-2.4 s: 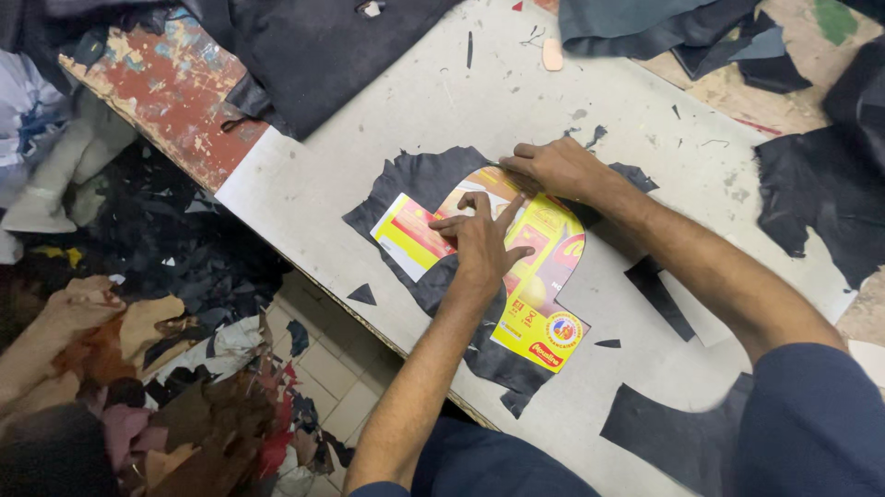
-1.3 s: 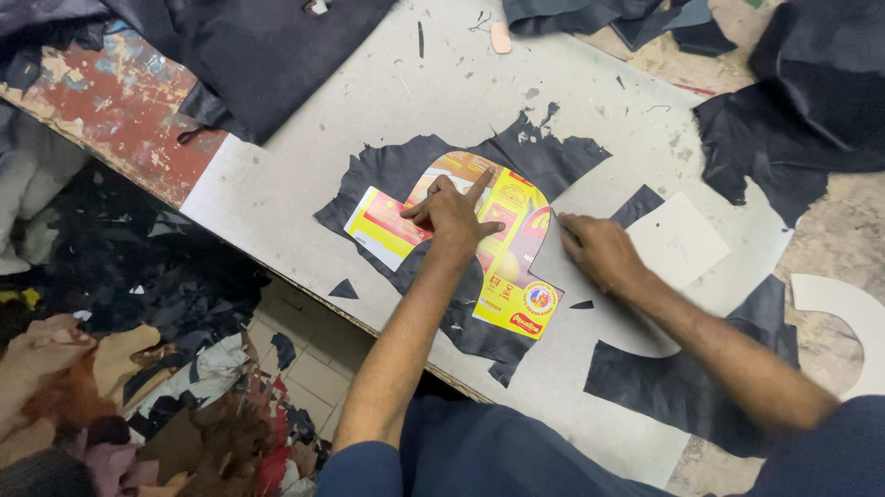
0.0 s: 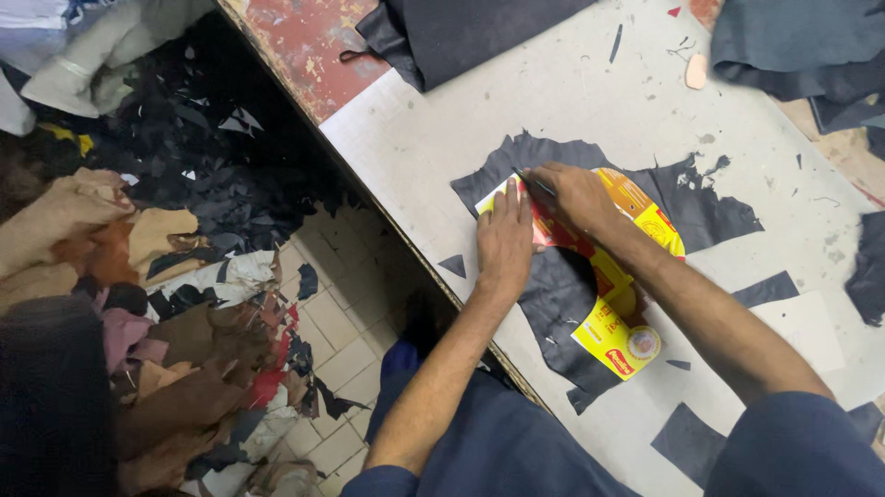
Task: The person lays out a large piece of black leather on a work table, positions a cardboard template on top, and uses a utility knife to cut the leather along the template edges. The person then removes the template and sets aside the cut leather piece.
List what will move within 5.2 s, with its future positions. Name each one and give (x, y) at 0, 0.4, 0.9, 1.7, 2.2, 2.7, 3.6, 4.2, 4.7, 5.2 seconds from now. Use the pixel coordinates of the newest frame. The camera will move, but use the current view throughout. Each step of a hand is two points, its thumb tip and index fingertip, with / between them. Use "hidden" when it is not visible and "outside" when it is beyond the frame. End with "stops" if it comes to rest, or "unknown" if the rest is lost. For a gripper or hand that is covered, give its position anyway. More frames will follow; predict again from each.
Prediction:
turquoise utility knife: (542, 185) (570, 222) hidden hidden hidden hidden (499, 221) (543, 278) hidden hidden
ragged black and grey leather offcut: (691, 204) (691, 204) (691, 204) (691, 204) (691, 204) (617, 146) (687, 187) stops
left hand: (537, 245)/(520, 190) (534, 245)/(522, 186) (535, 244)/(523, 186) (534, 241)/(520, 208) (544, 249)/(520, 206) (544, 245)/(525, 204) (502, 200)/(525, 196) (524, 209)/(526, 204) (538, 219)/(540, 212) (528, 240)/(550, 228)
right hand: (540, 191)/(529, 173) (563, 232)/(556, 210) (583, 195)/(564, 193) (508, 196)/(490, 185) (527, 200)/(504, 184) (635, 140)/(621, 129) (490, 223)/(484, 210) (547, 288)/(534, 271) (560, 256)/(531, 254) (577, 248)/(552, 241)

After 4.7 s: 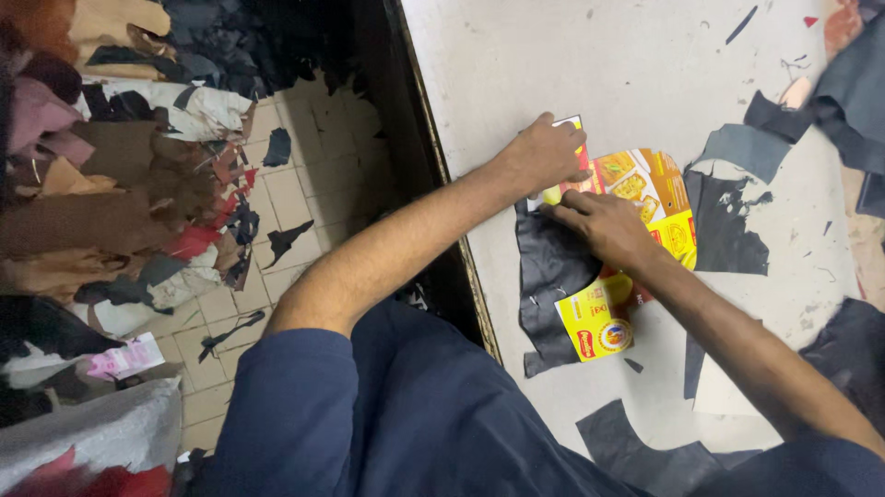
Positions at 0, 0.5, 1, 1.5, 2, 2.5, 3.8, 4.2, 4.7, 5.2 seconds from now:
yellow and red printed cardboard template: (625, 221) (627, 218) (629, 220) (619, 219) (622, 226) (612, 238) (619, 239) (620, 238) (627, 240) (630, 237)
turquoise utility knife: hidden hidden hidden hidden (586, 302) (529, 329) hidden (597, 471) (623, 389) (637, 425)
small rounded black leather offcut: (549, 269) (549, 269) (549, 269) (549, 269) (549, 269) (549, 269) (549, 269) (549, 269) (554, 278) (538, 250)
left hand: (566, 178)/(570, 171) (547, 194)/(574, 192) (557, 182)/(579, 183) (570, 192)/(578, 191) (597, 265)/(597, 250) (564, 278)/(607, 263) (544, 310)/(616, 266) (541, 306)/(612, 262) (551, 295)/(591, 261) (521, 284)/(527, 279)
right hand: (575, 223)/(547, 209) (596, 222)/(575, 205) (607, 248)/(604, 224) (604, 285)/(609, 259) (581, 297)/(593, 289) (527, 322)/(546, 319) (544, 358)/(552, 335) (573, 422)/(580, 402) (611, 402)/(633, 382) (582, 278)/(607, 264)

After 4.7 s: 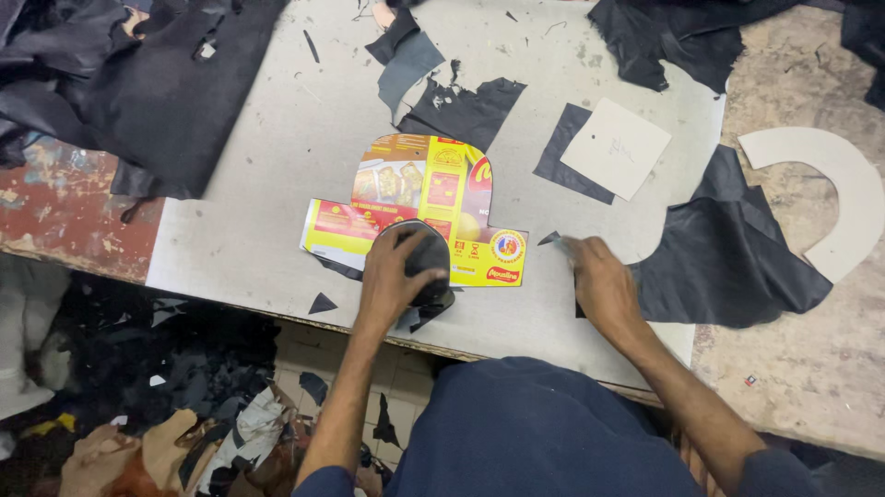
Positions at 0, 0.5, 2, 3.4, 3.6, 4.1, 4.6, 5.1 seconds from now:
yellow and red printed cardboard template: (420, 196) (419, 192) (459, 347) outside outside outside outside outside
turquoise utility knife: (570, 248) (609, 255) stops
small rounded black leather offcut: (426, 269) (403, 268) hidden hidden hidden hidden hidden hidden
left hand: (441, 277)/(425, 232) (424, 295)/(421, 289) (308, 319)/(341, 314) outside outside outside (547, 494)/(547, 462) (339, 235)/(315, 234)
right hand: (572, 268)/(562, 239) (445, 242)/(439, 217) (457, 365)/(527, 316) outside outside outside (745, 294)/(792, 293) (516, 280)/(517, 256)

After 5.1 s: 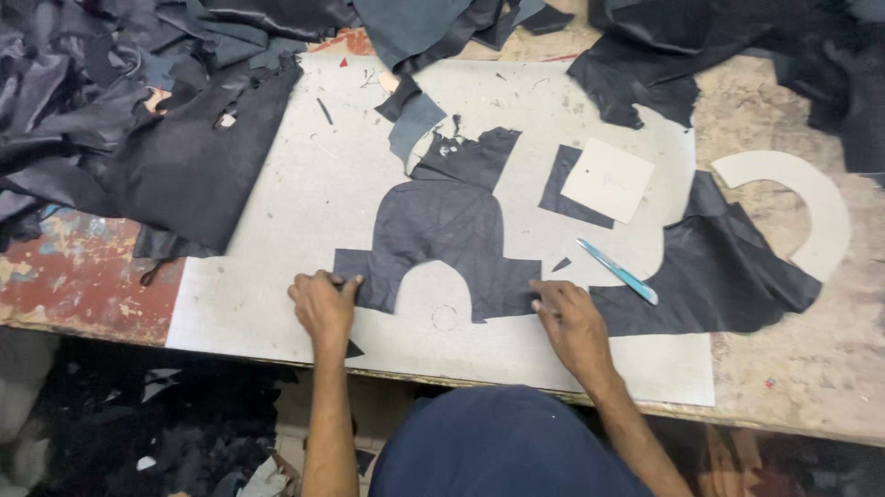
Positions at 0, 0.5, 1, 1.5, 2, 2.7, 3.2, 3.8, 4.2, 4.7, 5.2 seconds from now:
arch-shaped black leather piece: (438, 235) (437, 235) (474, 236) (477, 243) (468, 231) (754, 366) outside outside stops
ragged black and grey leather offcut: (445, 145) (445, 145) (445, 145) (445, 145) (463, 147) (443, 152) (443, 155) (466, 235) (474, 218) stops
black leather panel with curved notch: (712, 273) (712, 273) (712, 273) (712, 273) (712, 273) (712, 273) (712, 273) (712, 273) (703, 281) (690, 281) (658, 255)
small black leather panel: hidden hidden hidden hidden hidden hidden hidden (735, 256) (733, 258) outside outside
left hand: (357, 282)/(334, 284) (350, 278)/(335, 281) (463, 258)/(457, 246) (450, 213)/(436, 206) (454, 180)/(441, 171) (430, 187)/(419, 178) (419, 168)/(406, 159) (444, 281)/(427, 274) (651, 308)/(635, 281) (661, 282)/(650, 274) (618, 268)/(606, 238)
right hand: (536, 307)/(535, 284) (526, 331)/(523, 313) (494, 349)/(498, 311) (497, 341)/(502, 316) (477, 246)/(493, 235) (730, 409)/(733, 390) outside (863, 418)/(884, 399) (773, 279)/(780, 263) outside (846, 266)/(870, 262)

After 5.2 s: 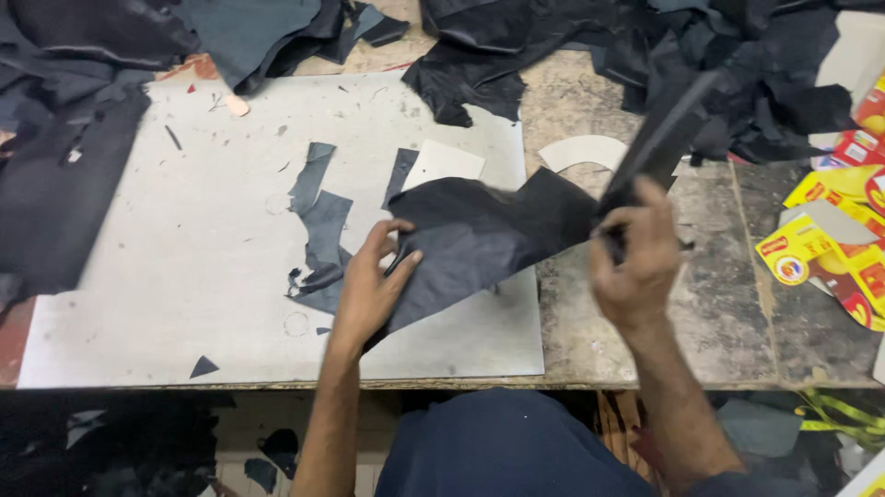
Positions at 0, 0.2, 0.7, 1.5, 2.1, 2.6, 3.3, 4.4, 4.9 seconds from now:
ragged black and grey leather offcut: (321, 228) (321, 228) (321, 228) (321, 228) (321, 228) (321, 228) (321, 228) (321, 228) (334, 247)
black leather panel with curved notch: (463, 242) (396, 296) (381, 305) (409, 294) (413, 287) (440, 265) outside (733, 430) (733, 430)
small black leather panel: (657, 152) (460, 248) (439, 273) hidden hidden hidden hidden hidden hidden
left hand: (417, 258)/(405, 232) (355, 327)/(345, 297) (457, 329)/(437, 290) (316, 385)/(294, 392) (312, 377)/(312, 372) (394, 299)/(362, 291) outside (523, 408)/(523, 398) (331, 323)/(331, 313)
right hand: (598, 234)/(606, 228) (431, 356)/(420, 321) (486, 280)/(502, 262) (422, 309)/(425, 261) (464, 287)/(482, 242) (576, 350)/(589, 320) outside/(718, 486) (797, 432)/(825, 429) (446, 311)/(433, 289)

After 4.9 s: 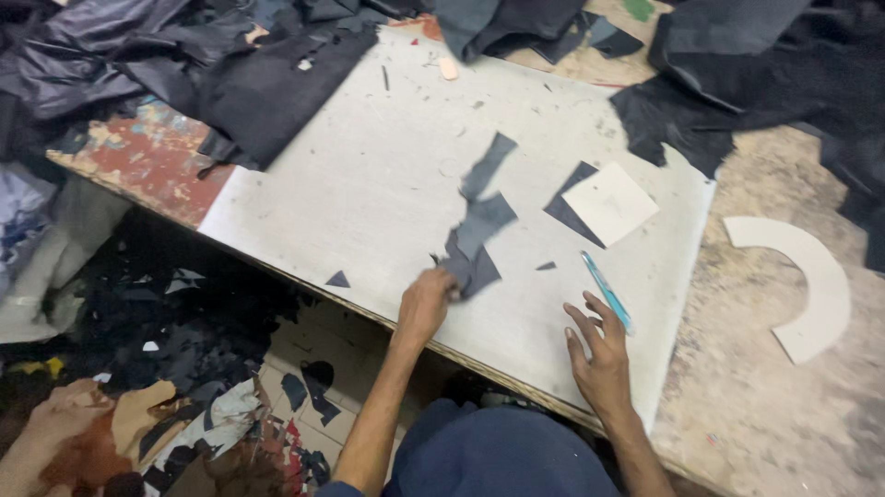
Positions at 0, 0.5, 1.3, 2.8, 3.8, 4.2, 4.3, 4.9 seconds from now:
turquoise utility knife: (607, 291) (607, 291) (708, 348) (710, 336) stops
large irregular black leather piece: hidden hidden outside outside outside (719, 143) (545, 98) (418, 220)
folded black and grey leather scrap: hidden hidden (739, 13) (605, 30) (554, 30) stops
left hand: (446, 295)/(450, 286) (289, 353)/(267, 333) (571, 227)/(578, 218) (519, 70)/(532, 52) (729, 229)/(767, 205) (422, 74)/(455, 48) (362, 86)/(386, 69) (292, 250)/(310, 220)
right hand: (568, 335)/(567, 308) (431, 342)/(422, 316) (697, 366)/(715, 351) (877, 271)/outside outside outside (775, 257)/(789, 229) (544, 354)/(526, 331)

